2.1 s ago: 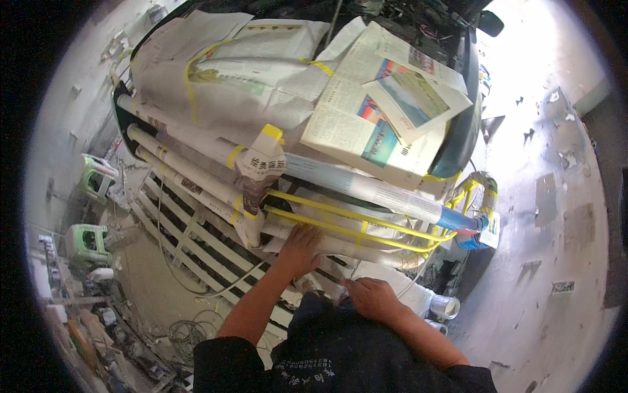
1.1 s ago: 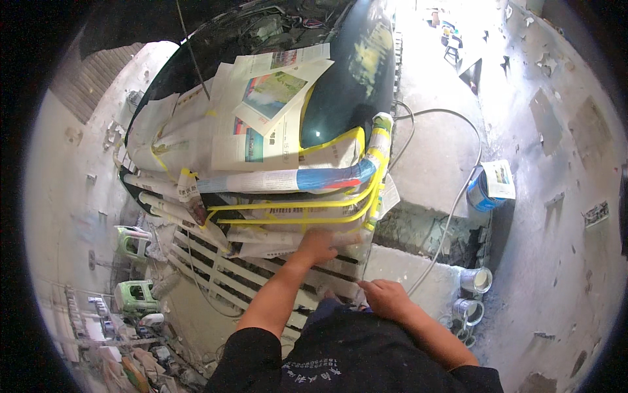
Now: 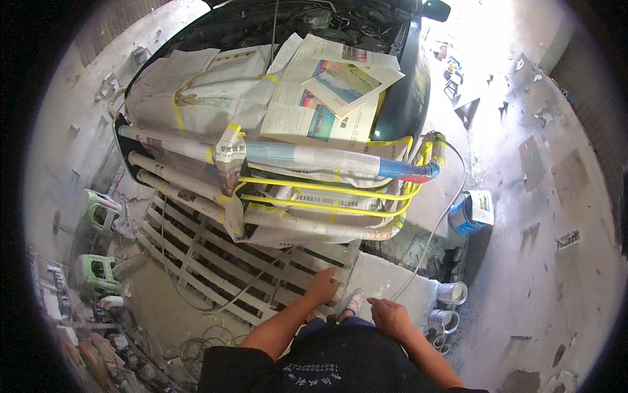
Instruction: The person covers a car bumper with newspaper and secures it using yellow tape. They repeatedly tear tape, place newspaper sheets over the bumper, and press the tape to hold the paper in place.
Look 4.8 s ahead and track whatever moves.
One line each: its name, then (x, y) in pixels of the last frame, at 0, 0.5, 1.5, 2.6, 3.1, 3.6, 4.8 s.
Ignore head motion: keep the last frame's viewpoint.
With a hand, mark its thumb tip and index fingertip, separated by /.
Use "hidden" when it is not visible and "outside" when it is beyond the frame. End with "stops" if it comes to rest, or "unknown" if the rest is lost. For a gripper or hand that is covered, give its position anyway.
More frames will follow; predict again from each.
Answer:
folded newspaper sheet: (347, 85) (347, 85) (347, 85) (347, 85) (347, 81) (422, 90) (386, 149)
yellow masking tape roll: (371, 302) (354, 305) hidden (407, 281) (435, 258) (434, 231) (497, 141)
left hand: (337, 282)/(334, 270) (294, 310)/(292, 308) (295, 358)/(291, 358) (340, 141)/(337, 124) (327, 111)/(325, 108) (350, 71)/(344, 68) (226, 94)/(228, 85)
right hand: (374, 310)/(370, 301) (356, 310)/(349, 298) (364, 333)/(356, 321) (408, 285)/(406, 275) (435, 262)/(433, 252) (429, 240)/(431, 227) (490, 175)/(492, 149)

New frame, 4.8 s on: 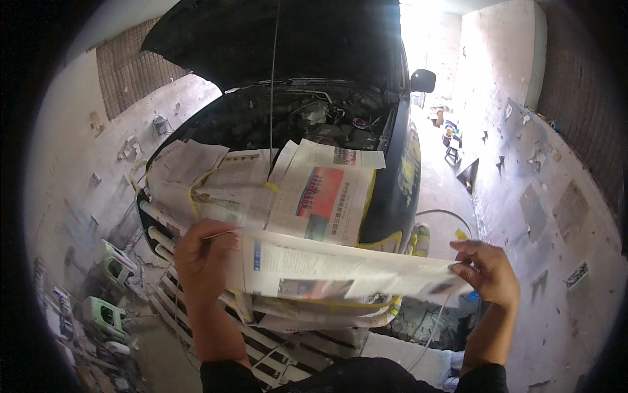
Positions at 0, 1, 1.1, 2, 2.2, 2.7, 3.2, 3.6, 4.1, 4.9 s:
folded newspaper sheet: (345, 274) (448, 279) (458, 276) (442, 217) (441, 202) (438, 161) (423, 153) (419, 154) (422, 148) (425, 145)
yellow masking tape roll: (461, 237) (472, 307) (482, 297) hidden hidden (441, 140) (420, 122) (413, 124) (416, 145) (421, 150)
left hand: (226, 237)/(227, 229) (413, 210)/(408, 210) (422, 210)/(416, 210) (417, 199)/(415, 196) (420, 196)/(415, 197) (404, 195)/(402, 199) (400, 189)/(397, 190) (408, 176)/(404, 177) (406, 175)/(402, 181) (419, 158)/(415, 157)
right hand: (456, 269)/(456, 246) (472, 313)/(468, 305) (482, 303)/(479, 295) (477, 212)/(473, 205) (464, 190)/(460, 185) (443, 147)/(439, 142) (420, 130)/(416, 124) (412, 132)/(409, 127) (426, 157)/(423, 153) (434, 160)/(432, 160)

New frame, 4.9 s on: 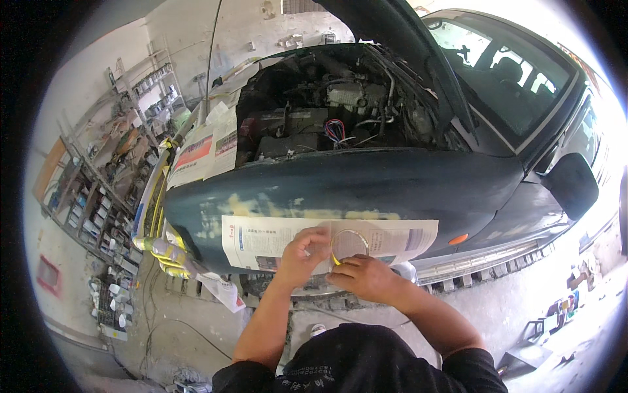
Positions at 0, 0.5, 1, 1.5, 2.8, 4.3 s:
folded newspaper sheet: (332, 242) (324, 235) (319, 238) (316, 236) (332, 239) (331, 260)
yellow masking tape roll: (349, 248) (330, 244) (336, 237) (340, 237) (343, 216) (359, 229)
left hand: (328, 251)/(327, 242) (322, 246)/(321, 244) (321, 237)/(319, 233) (316, 240)/(311, 233) (348, 288)/(359, 270) (304, 234)/(299, 236)
right hand: (344, 285)/(333, 278) (344, 266)/(325, 253) (341, 242)/(328, 223) (346, 244)/(331, 223) (353, 226)/(345, 205) (363, 236)/(358, 217)

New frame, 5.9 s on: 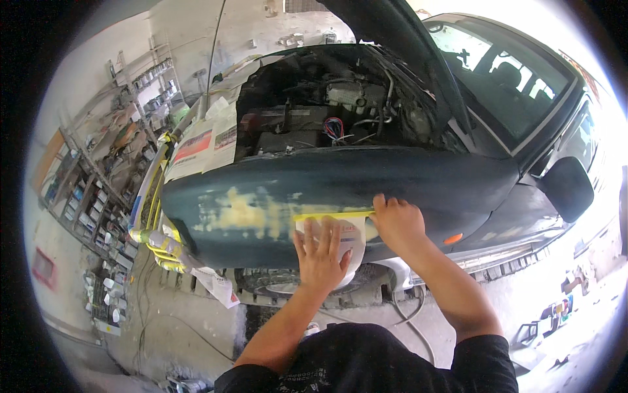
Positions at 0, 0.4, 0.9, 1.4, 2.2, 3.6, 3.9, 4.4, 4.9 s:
folded newspaper sheet: (336, 248) (341, 245) (337, 240) (333, 246) (300, 273) (137, 335) (107, 294) (100, 243) (102, 214)
yellow masking tape roll: (376, 212) hidden hidden hidden hidden (134, 309) (109, 269) (103, 231) (107, 202)
left hand: (348, 253)/(335, 224) (358, 254)/(346, 224) (371, 248)/(359, 219) (364, 228)/(370, 212) (354, 291)/(354, 288) (129, 341)/(128, 338) (99, 302)/(98, 297) (93, 249)/(93, 241) (103, 211)/(105, 201)
right hand: (383, 217)/(384, 200) (388, 216)/(390, 205) (385, 217)/(390, 204) (383, 232)/(376, 208) (380, 266)/(381, 248) (124, 302)/(121, 297) (100, 265)/(101, 264) (97, 235)/(100, 233) (102, 207)/(107, 197)

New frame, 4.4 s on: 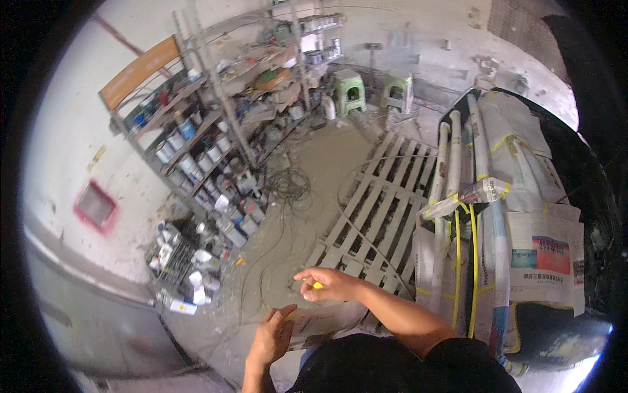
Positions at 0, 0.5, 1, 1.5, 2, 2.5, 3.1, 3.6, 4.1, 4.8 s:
folded newspaper sheet: (324, 322) (315, 246) (345, 172) (371, 128) (378, 105) (412, 90) (460, 89) (469, 95) (469, 98) (468, 100)
yellow masking tape roll: (318, 286) (325, 220) (353, 156) (391, 115) (405, 104) (435, 95) (484, 97) (490, 102) (490, 108) (487, 109)
left hand: (292, 323)/(294, 308) (309, 233)/(322, 218) (341, 165)/(352, 150) (351, 122)/(354, 120) (371, 96)/(371, 98) (411, 82)/(411, 84) (472, 86)/(471, 87) (481, 95)/(484, 96) (481, 97)/(482, 98) (478, 99)/(481, 101)
right hand: (306, 296)/(296, 277) (312, 228)/(316, 203) (346, 162)/(350, 145) (383, 121)/(392, 110) (396, 105)/(407, 103) (428, 95)/(437, 94) (477, 95)/(485, 96) (485, 101)/(491, 102) (484, 105)/(490, 107) (482, 102)/(487, 105)

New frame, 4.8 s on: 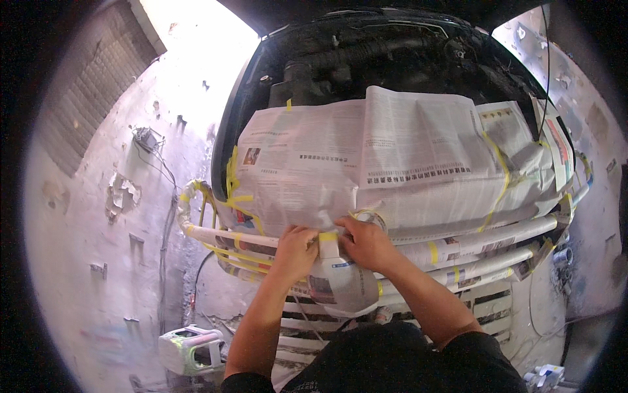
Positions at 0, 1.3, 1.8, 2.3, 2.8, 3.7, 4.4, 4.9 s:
folded newspaper sheet: (341, 275) (341, 281) (344, 284) (347, 278) (347, 275) (339, 273) (335, 261) (354, 258)
yellow masking tape roll: (368, 222) (360, 226) (358, 228) (356, 225) (387, 293) (371, 304) (353, 294) (361, 286)
left hand: (312, 245)/(317, 236) (305, 252)/(304, 226) (317, 258)/(299, 226) (324, 276)/(303, 248) (328, 291)/(319, 271) (340, 306)/(322, 286) (344, 296)/(337, 278) (351, 298)/(344, 279)
right hand: (342, 238)/(338, 222) (336, 246)/(329, 227) (337, 246)/(326, 222) (353, 233)/(343, 214) (379, 306)/(389, 285) (360, 308)/(371, 286) (340, 299)/(348, 274) (352, 293)/(355, 271)

